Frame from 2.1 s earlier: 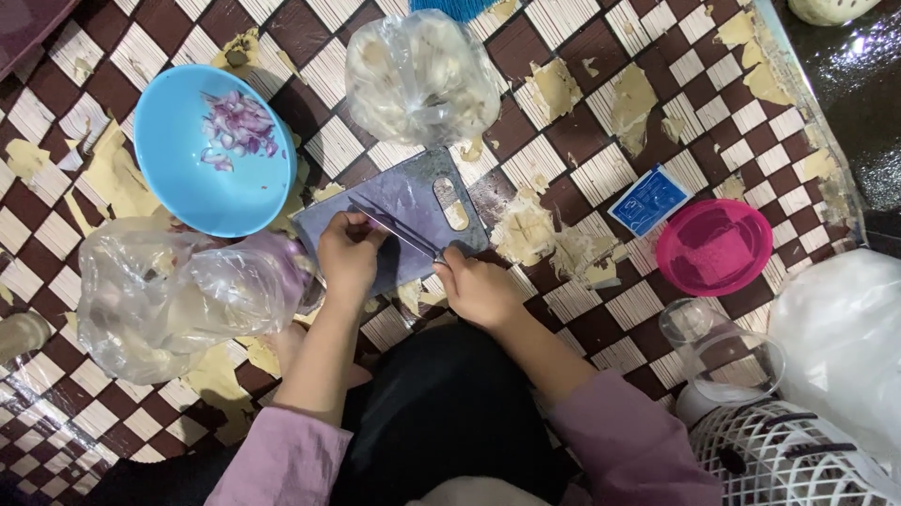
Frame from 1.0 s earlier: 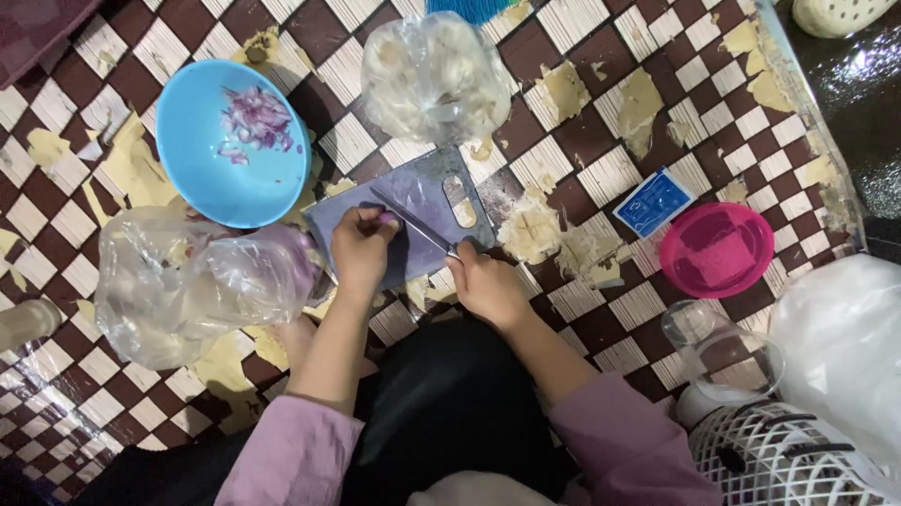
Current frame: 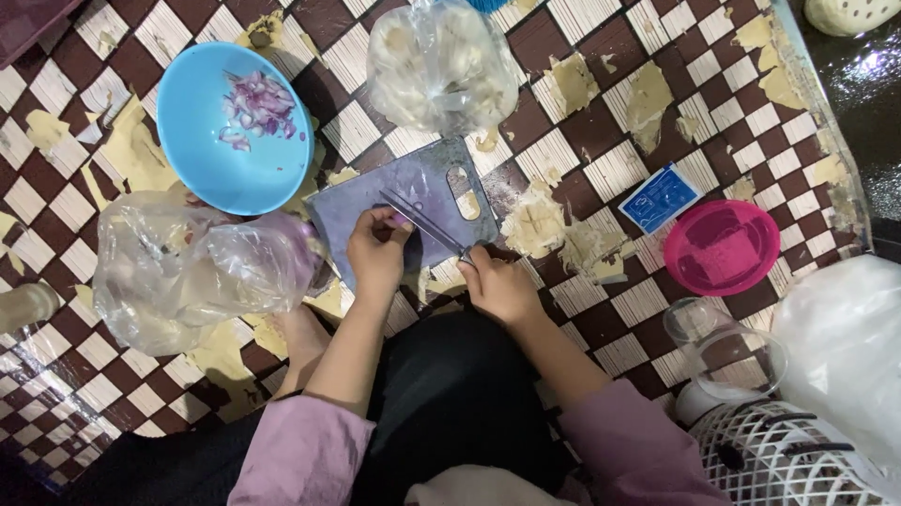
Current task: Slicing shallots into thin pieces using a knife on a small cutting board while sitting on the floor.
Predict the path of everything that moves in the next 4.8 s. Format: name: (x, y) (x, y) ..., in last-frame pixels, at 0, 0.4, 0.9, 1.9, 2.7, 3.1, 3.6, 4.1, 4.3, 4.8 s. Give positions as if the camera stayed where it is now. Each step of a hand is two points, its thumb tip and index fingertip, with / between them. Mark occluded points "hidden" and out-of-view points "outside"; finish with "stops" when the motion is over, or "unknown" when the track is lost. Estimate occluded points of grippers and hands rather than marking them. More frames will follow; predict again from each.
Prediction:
small kitchen knife: (434, 232) (431, 234) (431, 233) (427, 228) (417, 227) (420, 233) (419, 225) (422, 234) (422, 233) (414, 219)
right hand: (462, 269)/(477, 259) (464, 276)/(476, 261) (466, 275)/(474, 262) (457, 261)/(470, 255) (450, 256)/(458, 252) (455, 262)/(465, 257) (449, 255)/(461, 248) (458, 264)/(468, 260) (456, 263)/(467, 260) (443, 249)/(459, 238)

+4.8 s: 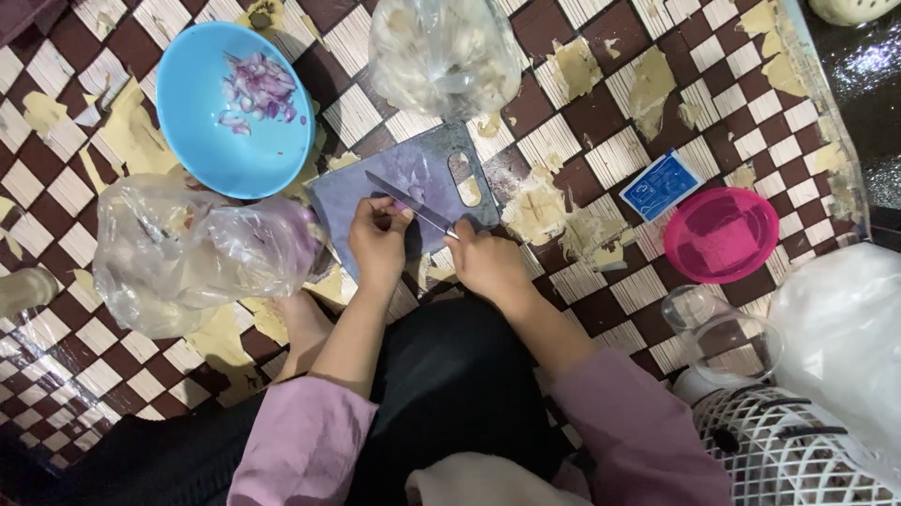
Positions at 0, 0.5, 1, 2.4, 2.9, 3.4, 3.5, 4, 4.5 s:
small kitchen knife: (421, 212) (423, 221) (416, 210) (427, 231) (420, 221) (421, 219) (419, 220) (431, 230) (424, 222)
peeled purple shallot: (398, 208) (397, 212) (396, 211) (408, 227) stops
left hand: (408, 213)/(393, 205) (408, 211)/(394, 207) (408, 212)/(394, 206) (416, 222)/(403, 220) stops
right hand: (450, 243)/(465, 232) (459, 250)/(468, 246) (446, 241)/(458, 235) (464, 267)/(474, 260) (453, 253)/(466, 247) (453, 250)/(469, 243) (454, 252)/(466, 246) (464, 264)/(475, 258) (454, 250)/(467, 245)

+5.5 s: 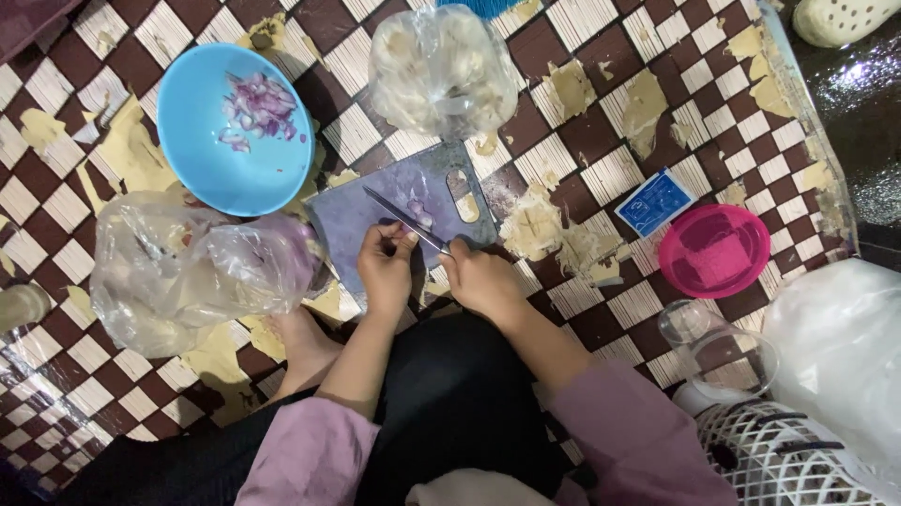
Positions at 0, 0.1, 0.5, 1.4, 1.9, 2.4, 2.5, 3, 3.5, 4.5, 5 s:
right hand: (444, 260)/(460, 255) (449, 259)/(464, 255) (456, 265)/(465, 257) (452, 263)/(467, 252) (461, 274)/(471, 267) (449, 261)/(462, 249) (451, 265)/(464, 253) (460, 269)/(469, 264) (453, 260)/(466, 254) (448, 259)/(462, 252) (460, 269)/(470, 264)

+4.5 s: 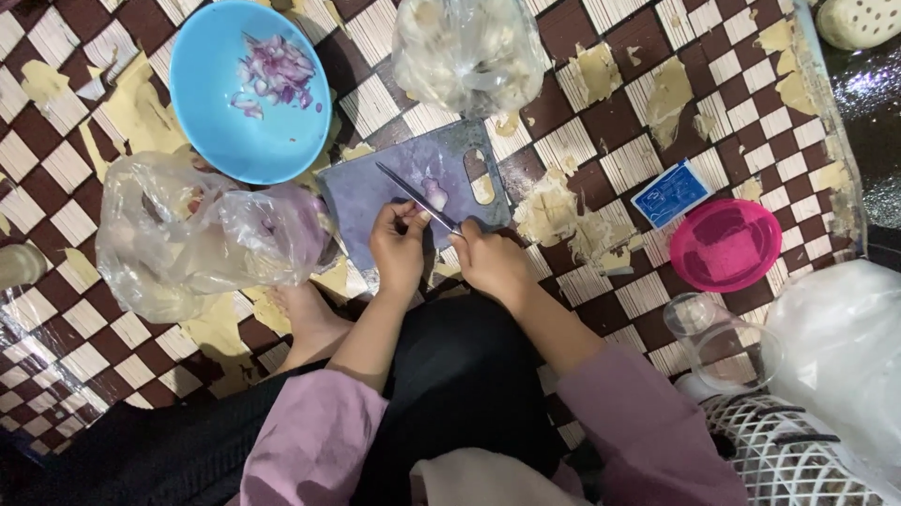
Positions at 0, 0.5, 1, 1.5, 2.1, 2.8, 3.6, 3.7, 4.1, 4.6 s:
right hand: (458, 241)/(471, 235) (470, 252)/(478, 248) (457, 239)/(469, 235) (466, 253)/(476, 250) (453, 238)/(467, 235) (472, 255)/(479, 247) (456, 241)/(470, 237) (463, 243)/(477, 239) (466, 246)/(474, 238) (460, 239)/(469, 232)

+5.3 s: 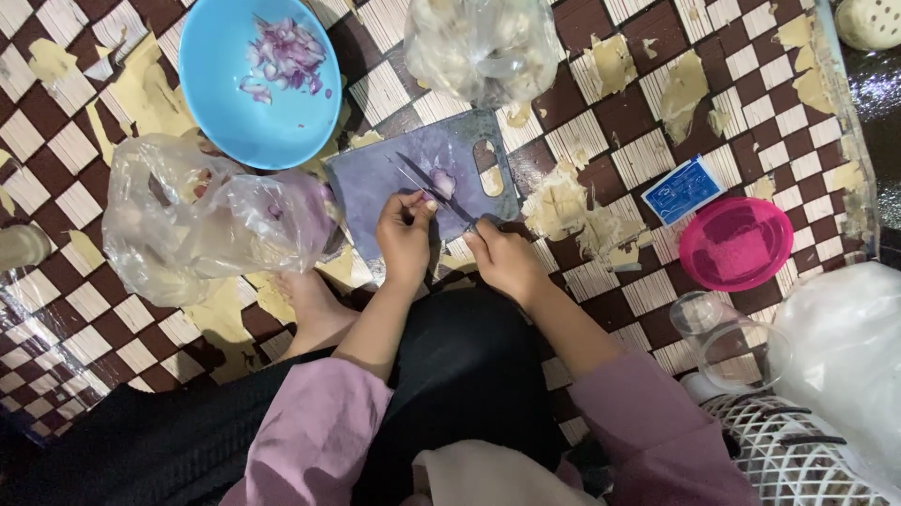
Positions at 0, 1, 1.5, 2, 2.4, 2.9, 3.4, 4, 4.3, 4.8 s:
right hand: (473, 238)/(480, 230) (470, 236)/(482, 232) (473, 239)/(483, 239) (472, 239)/(490, 232) (470, 240)/(482, 243) (472, 240)/(484, 249) (467, 234)/(481, 230) (471, 237)/(492, 220) (473, 234)/(485, 231) (468, 237)/(492, 227)

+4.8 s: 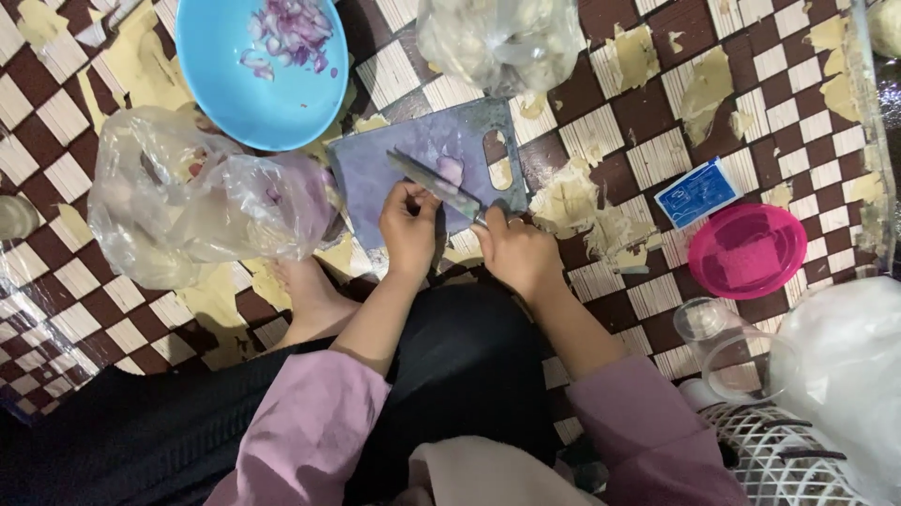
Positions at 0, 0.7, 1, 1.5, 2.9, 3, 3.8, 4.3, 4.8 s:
peeled purple shallot: (420, 193) (436, 189) (441, 190) (434, 185) stops
left hand: (439, 191)/(431, 193) (438, 192)/(412, 180) (444, 196)/(444, 185) (449, 193)/(432, 167) (438, 187)/(427, 183) stops
right hand: (474, 231)/(498, 222) (480, 220)/(490, 224) (481, 220)/(492, 221) (484, 222)/(496, 222) (486, 243)/(501, 255) (487, 242)/(502, 256) (475, 231)/(484, 229) (480, 241)/(485, 247) (471, 224)/(480, 228)

